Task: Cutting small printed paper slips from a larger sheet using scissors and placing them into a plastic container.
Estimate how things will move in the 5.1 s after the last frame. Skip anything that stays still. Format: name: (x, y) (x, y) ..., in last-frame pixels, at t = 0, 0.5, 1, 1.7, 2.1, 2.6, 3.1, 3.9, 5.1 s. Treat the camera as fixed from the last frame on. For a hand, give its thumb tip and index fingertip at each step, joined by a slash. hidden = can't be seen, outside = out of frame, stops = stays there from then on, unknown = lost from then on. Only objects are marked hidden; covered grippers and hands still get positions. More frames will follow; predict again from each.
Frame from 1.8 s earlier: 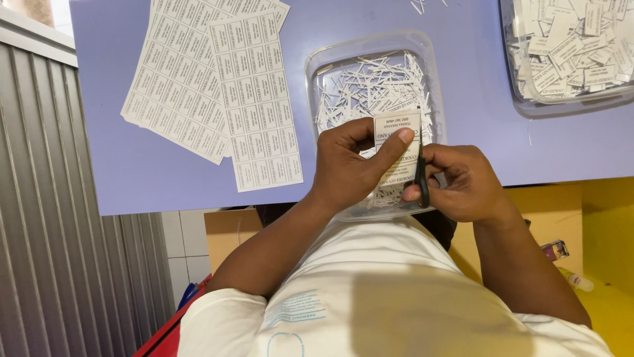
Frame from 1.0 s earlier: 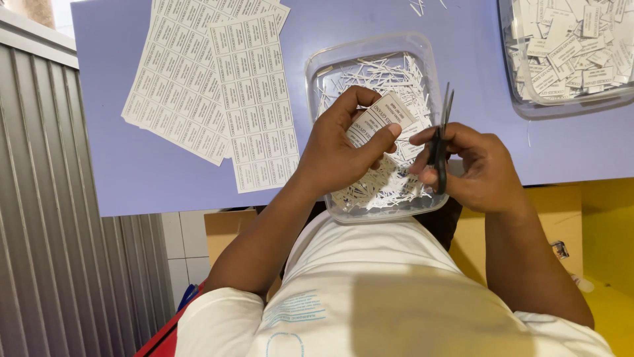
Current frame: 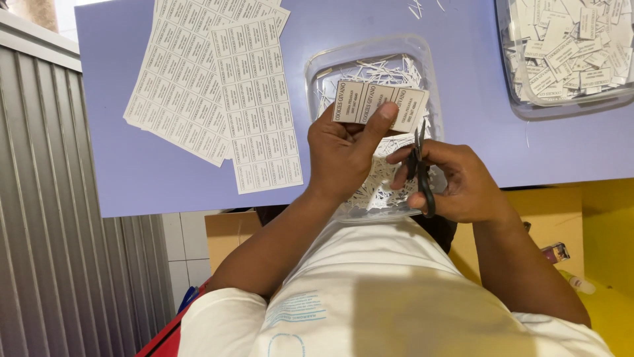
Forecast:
printed paper label strip: (380, 106) (387, 120) (383, 117) (388, 122) (383, 123) (383, 130) (384, 133) (372, 93) (388, 98)
left hand: (388, 109)/(386, 106) (401, 137)/(397, 128) (393, 129)/(391, 116) (404, 133)/(399, 121) (407, 139)/(399, 127) (408, 143)/(399, 128) (408, 151)/(397, 131) (369, 112)/(377, 111) (399, 113)/(389, 106)
right hand: (403, 204)/(392, 162) (405, 193)/(400, 156) (404, 203)/(399, 168) (405, 203)/(407, 176) (403, 203)/(408, 182) (401, 202)/(408, 182) (401, 199)/(412, 182) (406, 195)/(401, 163) (403, 208)/(395, 167)

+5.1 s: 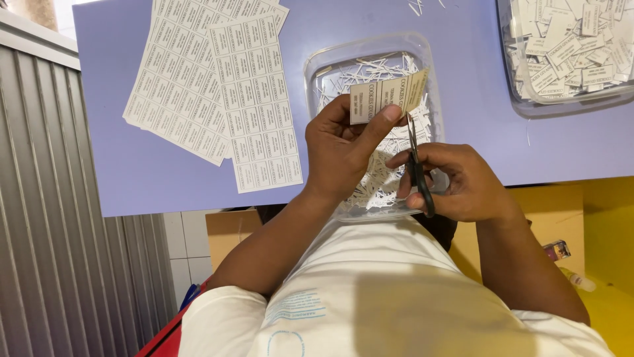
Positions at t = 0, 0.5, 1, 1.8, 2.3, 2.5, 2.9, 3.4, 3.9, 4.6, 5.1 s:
black-handled scissors: (416, 166) (415, 165) (416, 166) (418, 162) (418, 159) (417, 158) (411, 151) (404, 166) (407, 165) (413, 167) (415, 165)
printed paper label strip: (387, 97) (396, 110) (399, 114) (402, 121) (400, 123) (399, 124) (369, 116) (371, 100) (392, 103) (397, 114) (401, 120)
left hand: (398, 112)/(388, 105) (395, 124)/(380, 120) (394, 130)/(380, 128) (401, 133)/(384, 134) (404, 134)/(388, 137) (404, 136)/(388, 137) (389, 121)/(389, 117) (376, 111)/(375, 90) (375, 111)/(377, 98) (387, 127)/(381, 109) (390, 132)/(384, 110)
right hand: (403, 207)/(394, 167) (401, 204)/(391, 165) (400, 205)/(393, 169) (401, 201)/(400, 173) (399, 196)/(402, 173) (398, 195)/(402, 173) (394, 185)/(393, 163) (394, 196)/(391, 168) (395, 200)/(390, 167) (403, 209)/(395, 178) (406, 207)/(400, 177)

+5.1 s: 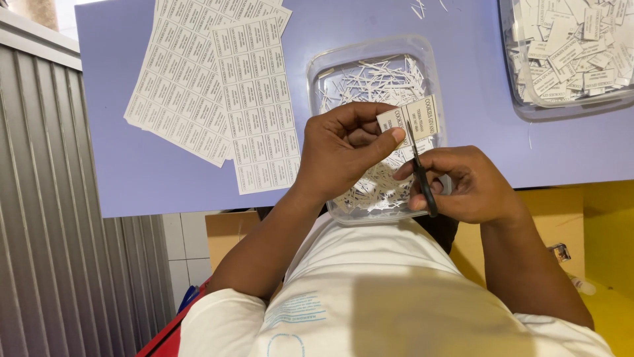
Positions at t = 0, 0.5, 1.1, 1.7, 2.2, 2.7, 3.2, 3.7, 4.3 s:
printed paper label strip: (404, 122) (408, 129) (399, 131) (389, 121) (394, 124) (397, 126) (400, 132) stops
left hand: (393, 134)/(387, 112) (398, 141)/(394, 115) (398, 140)/(393, 115) (390, 128)/(383, 109) (394, 132)/(386, 112) (397, 134)/(391, 112) (404, 140)/(396, 117) (408, 146)/(401, 122) (407, 143)/(401, 119)
right hand: (408, 209)/(403, 179) (408, 209)/(403, 179) (405, 201)/(402, 174) (410, 214)/(397, 179) (414, 218)/(400, 183) (413, 216)/(405, 187) (412, 216)/(405, 186) (412, 217)/(410, 194) (408, 202)/(405, 177)

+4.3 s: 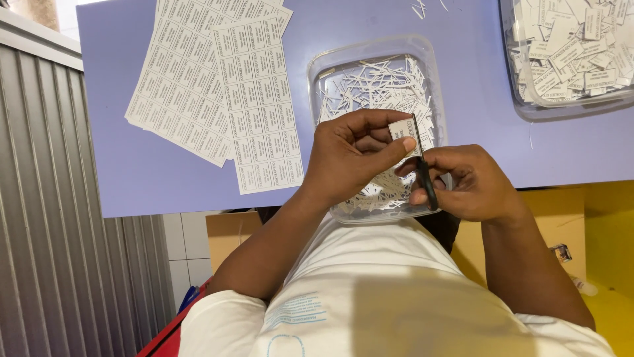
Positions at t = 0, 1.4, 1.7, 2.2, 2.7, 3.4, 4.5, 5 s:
printed paper label strip: (404, 135) (402, 122) (401, 123) (402, 126) (405, 122) (400, 117) (399, 128) (401, 129)
left hand: (408, 143)/(402, 119) (400, 127)/(389, 117) (398, 128)/(388, 119) (395, 132)/(388, 115) (401, 127)/(399, 109) (397, 126)/(384, 115) (408, 134)/(394, 127) (407, 137)/(391, 126)
right hand: (409, 202)/(406, 177) (411, 201)/(402, 174) (407, 202)/(401, 177) (404, 197)/(403, 179) (400, 192)/(397, 167) (408, 207)/(395, 169) (404, 203)/(398, 174) (405, 204)/(405, 181)

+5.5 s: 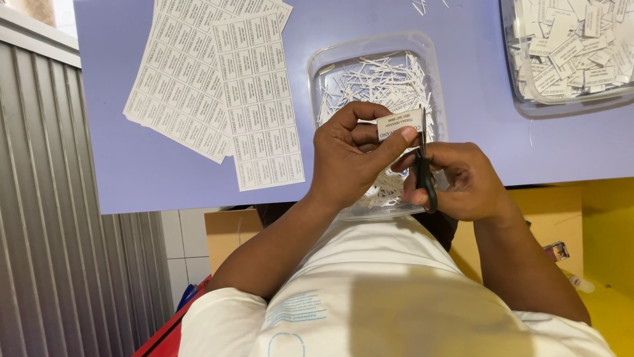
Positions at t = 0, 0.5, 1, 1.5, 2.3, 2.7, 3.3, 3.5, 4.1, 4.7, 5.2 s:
printed paper label strip: (399, 126) (399, 129) (399, 132) (397, 126) (387, 117) (393, 127) (406, 138) (408, 140) (410, 138) (411, 143) (388, 128)
left hand: (403, 133)/(388, 121) (403, 137)/(387, 123) (405, 139)/(390, 125) (405, 134)/(390, 120) (400, 129)/(393, 125) (381, 125)/(381, 145) (403, 138)/(399, 157) (408, 141)/(403, 157) (407, 138)/(400, 163) (409, 144)/(403, 163) (399, 131)/(391, 141)
right hand: (406, 202)/(404, 181) (410, 208)/(405, 181) (406, 207)/(405, 181) (401, 200)/(404, 178) (401, 196)/(394, 164) (401, 201)/(394, 172) (413, 213)/(408, 190) (415, 216)/(411, 193) (409, 212)/(413, 193) (409, 214)/(416, 197) (406, 190)/(405, 169)

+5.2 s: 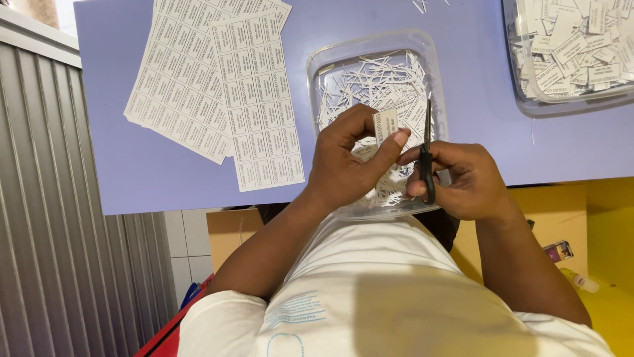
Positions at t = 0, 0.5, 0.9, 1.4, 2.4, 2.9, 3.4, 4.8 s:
black-handled scissors: (426, 152) (446, 145) (506, 124) (517, 119) (510, 107) (508, 107) (502, 115) (412, 148)
printed paper label strip: (386, 127) (375, 104) (423, 64) (492, 40) hidden hidden hidden hidden
small printed paper slip: hidden hidden hidden hidden hidden (417, 110) (412, 97) (396, 103)
left hand: (397, 131)/(390, 141) (378, 115)/(365, 111) (412, 76)/(415, 58) (466, 48)/(475, 36) (425, 124)/(406, 110) (410, 122)/(421, 98) (423, 96)/(421, 96) (390, 103)/(385, 97)
right hand: (406, 190)/(405, 168) (418, 175)/(422, 146) (472, 139)/(475, 123) (485, 134)/(482, 119) (477, 123)/(477, 109) (474, 120)/(475, 109) (467, 132)/(472, 115) (396, 182)/(388, 154)

